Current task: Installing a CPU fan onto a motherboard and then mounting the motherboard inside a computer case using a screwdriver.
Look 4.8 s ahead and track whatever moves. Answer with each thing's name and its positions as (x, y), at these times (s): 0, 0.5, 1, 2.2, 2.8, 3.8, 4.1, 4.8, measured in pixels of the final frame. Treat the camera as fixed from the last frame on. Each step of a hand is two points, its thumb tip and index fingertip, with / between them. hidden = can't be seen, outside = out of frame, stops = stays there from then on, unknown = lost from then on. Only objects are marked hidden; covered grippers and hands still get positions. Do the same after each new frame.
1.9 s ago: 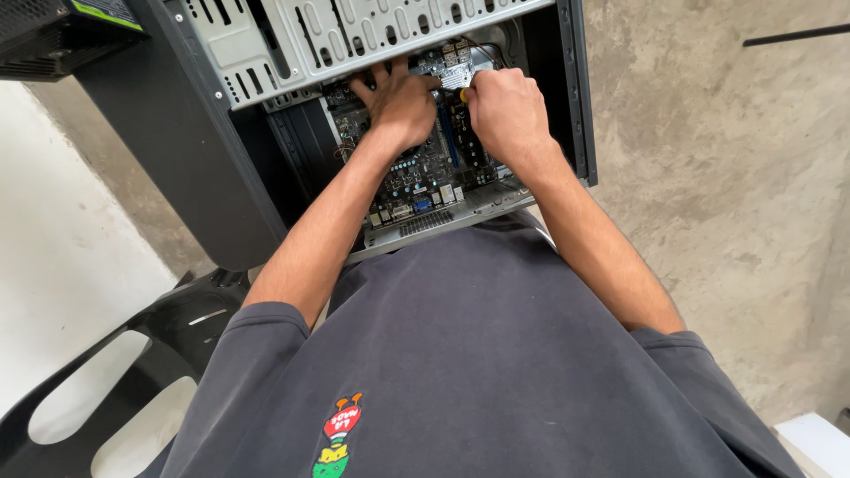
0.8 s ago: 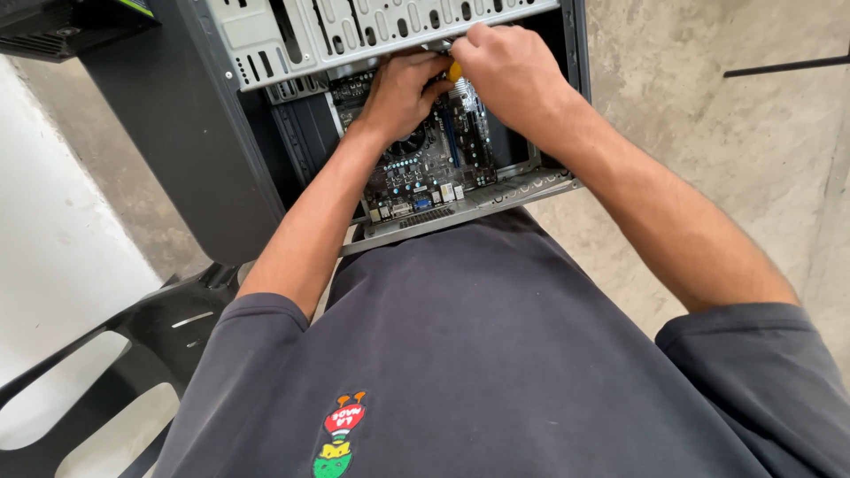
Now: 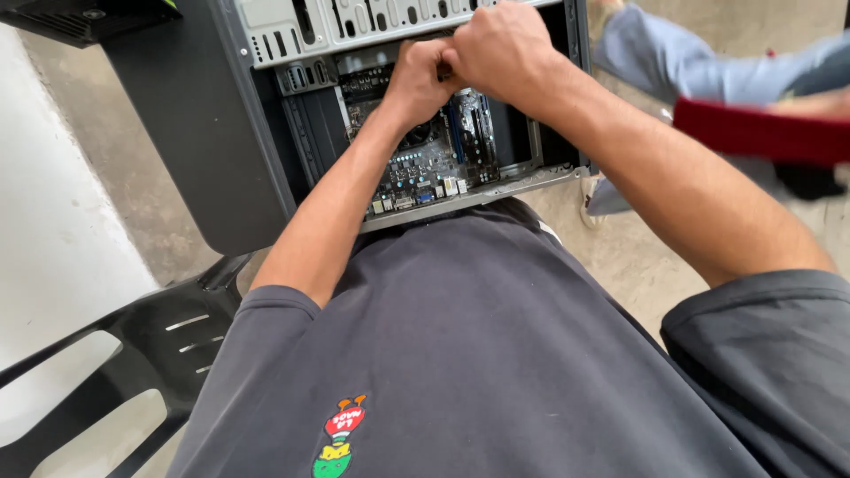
yellow-handled screwdriver: hidden hidden (455, 66) (453, 59) (555, 112) (569, 47) (588, 94) (562, 114)
small metal screw: hidden hidden hidden hidden hidden outside (504, 26) (502, 68)
left hand: (468, 80)/(468, 71) (454, 85)/(458, 86) (457, 71)/(467, 61) outside outside outside (502, 32)/(505, 20) (502, 73)/(506, 62)
right hand: (441, 62)/(481, 56) (460, 80)/(459, 49) (454, 49)/(477, 46) (459, 61)/(482, 67) (580, 119)/(575, 130) (614, 74)/(619, 54) (621, 118)/(627, 98) (594, 123)/(581, 128)

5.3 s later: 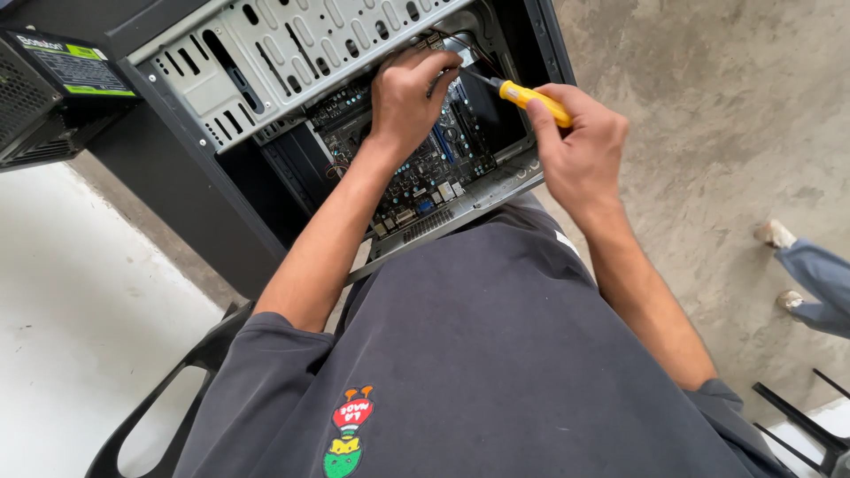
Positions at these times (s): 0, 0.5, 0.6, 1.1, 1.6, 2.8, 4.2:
yellow-handled screwdriver: (514, 93) (480, 82) (476, 79) (474, 73) (472, 70) (467, 67) (465, 54)
left hand: (458, 69)/(458, 59) (432, 87)/(449, 30) (438, 85)/(449, 26) (441, 89)/(453, 29) (431, 90)/(441, 25) (419, 103)/(440, 25) (458, 69)/(457, 49)
right hand: (533, 99)/(532, 96) (488, 86)/(495, 86) (483, 84)/(492, 84) (481, 74)/(494, 83) (477, 71)/(496, 83) (468, 64)/(497, 76) (457, 65)/(483, 44)

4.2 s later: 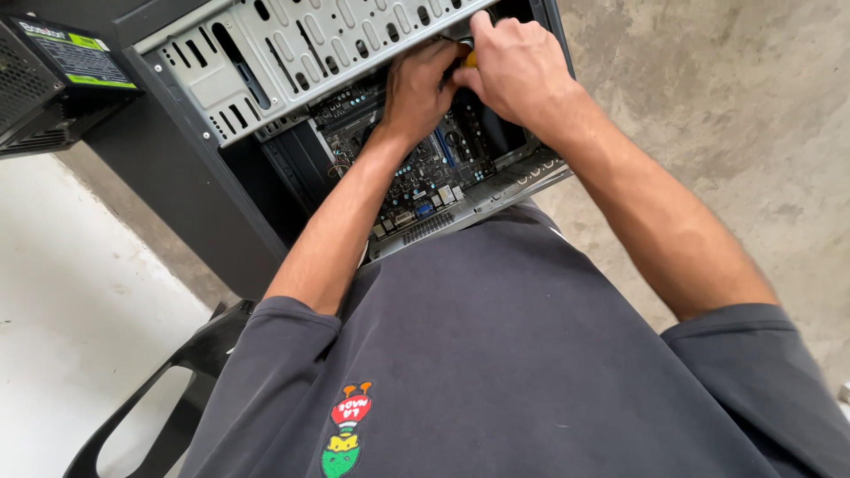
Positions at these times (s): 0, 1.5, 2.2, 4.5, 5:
yellow-handled screwdriver: (471, 58) (458, 59) (442, 67) (458, 145) (411, 180)
left hand: (464, 73)/(465, 52) (458, 78)/(469, 69) (469, 74)/(466, 53) (159, 77)/(145, 70) (317, 222)/(292, 207)
right hand: (463, 69)/(490, 49) (446, 74)/(473, 53) (454, 65)/(484, 47) (506, 160)/(511, 137) (464, 172)/(461, 144)

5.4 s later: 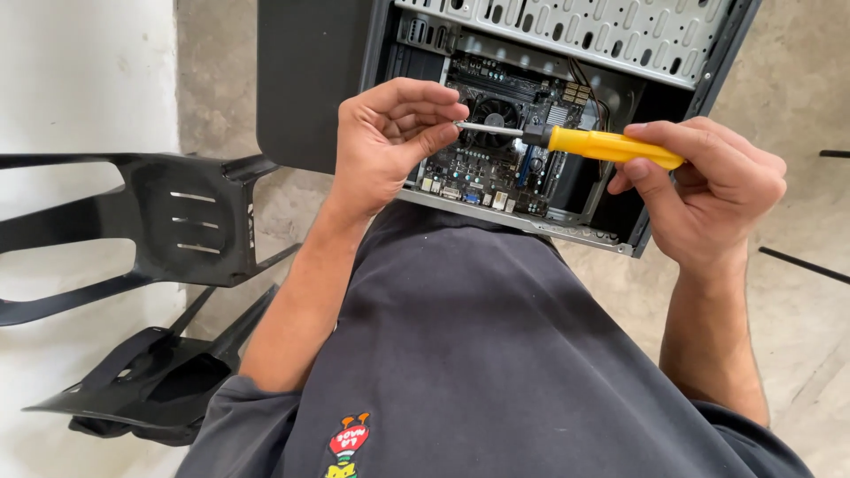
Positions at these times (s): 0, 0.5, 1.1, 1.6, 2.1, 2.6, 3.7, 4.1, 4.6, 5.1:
yellow-handled screwdriver: (570, 139) (548, 148) (507, 159) (461, 163) (449, 163) (445, 161) (422, 155) (420, 160) (425, 167) (419, 173)
left hand: (464, 132)/(454, 97) (466, 146)/(452, 114) (421, 149)/(450, 142) (411, 164)/(419, 161) (417, 171)/(422, 159) (436, 176)/(440, 162) (425, 175)/(422, 175) (430, 184)/(422, 176) (427, 188)/(431, 163) (424, 188)/(450, 153)
right hand: (631, 148)/(633, 132) (598, 155)/(594, 143) (533, 162)/(533, 156) (466, 160)/(476, 158) (450, 160)/(476, 168) (443, 160)/(456, 158) (421, 159)/(447, 152) (420, 166)/(446, 158) (426, 171)/(440, 160) (416, 178)/(442, 170)

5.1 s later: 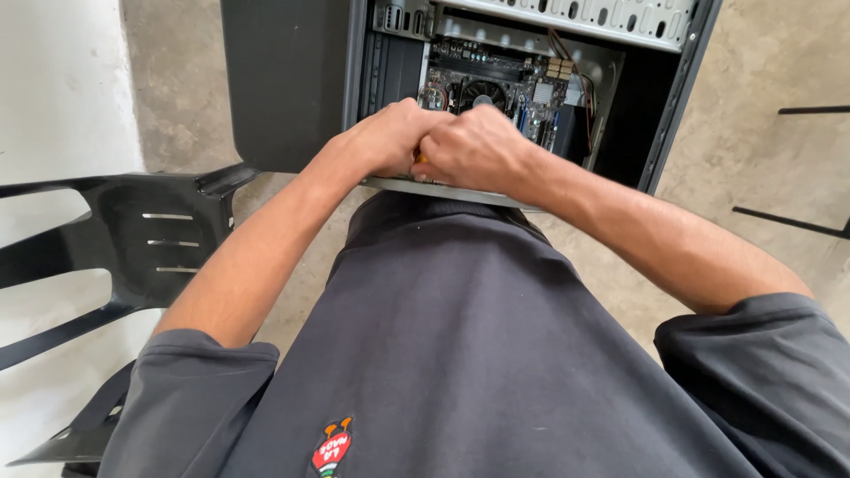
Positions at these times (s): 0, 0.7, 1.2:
left hand: (423, 173)/(446, 134) (418, 163)/(425, 155) (419, 165)/(466, 119)

